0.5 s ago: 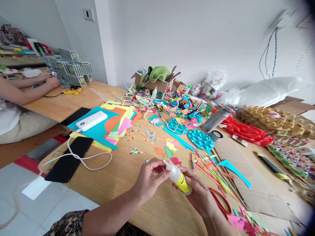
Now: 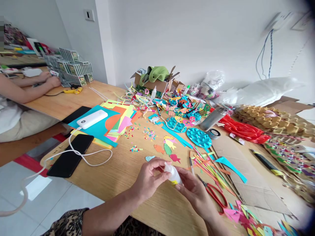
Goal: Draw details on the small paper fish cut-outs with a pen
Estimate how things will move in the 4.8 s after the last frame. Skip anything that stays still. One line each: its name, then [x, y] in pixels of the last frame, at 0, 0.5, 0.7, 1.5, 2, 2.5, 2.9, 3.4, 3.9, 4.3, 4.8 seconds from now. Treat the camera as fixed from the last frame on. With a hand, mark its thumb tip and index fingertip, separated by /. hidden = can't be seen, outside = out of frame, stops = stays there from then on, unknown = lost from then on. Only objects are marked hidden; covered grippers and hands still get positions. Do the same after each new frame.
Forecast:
small glue bottle with yellow label: [173, 176] [171, 178] [169, 179] [163, 170] [162, 172] [159, 173] [159, 172] [161, 172] [162, 174] [161, 178] [161, 183]
left hand: [173, 173]/[172, 165] [176, 183]/[176, 172] [178, 192]/[176, 168] [170, 176]/[168, 163] [170, 177]/[169, 167] [168, 182]/[165, 168] [161, 174]/[164, 163] [162, 173]/[166, 165] [163, 176]/[166, 166] [162, 185]/[165, 172] [165, 191]/[166, 179]
right hand: [176, 184]/[173, 169] [172, 186]/[170, 174] [171, 186]/[168, 173] [170, 176]/[168, 177] [171, 174]/[169, 178] [175, 174]/[175, 179] [176, 176]/[175, 181] [177, 174]/[175, 182] [180, 175]/[177, 181] [179, 177]/[177, 183] [181, 180]/[178, 184]

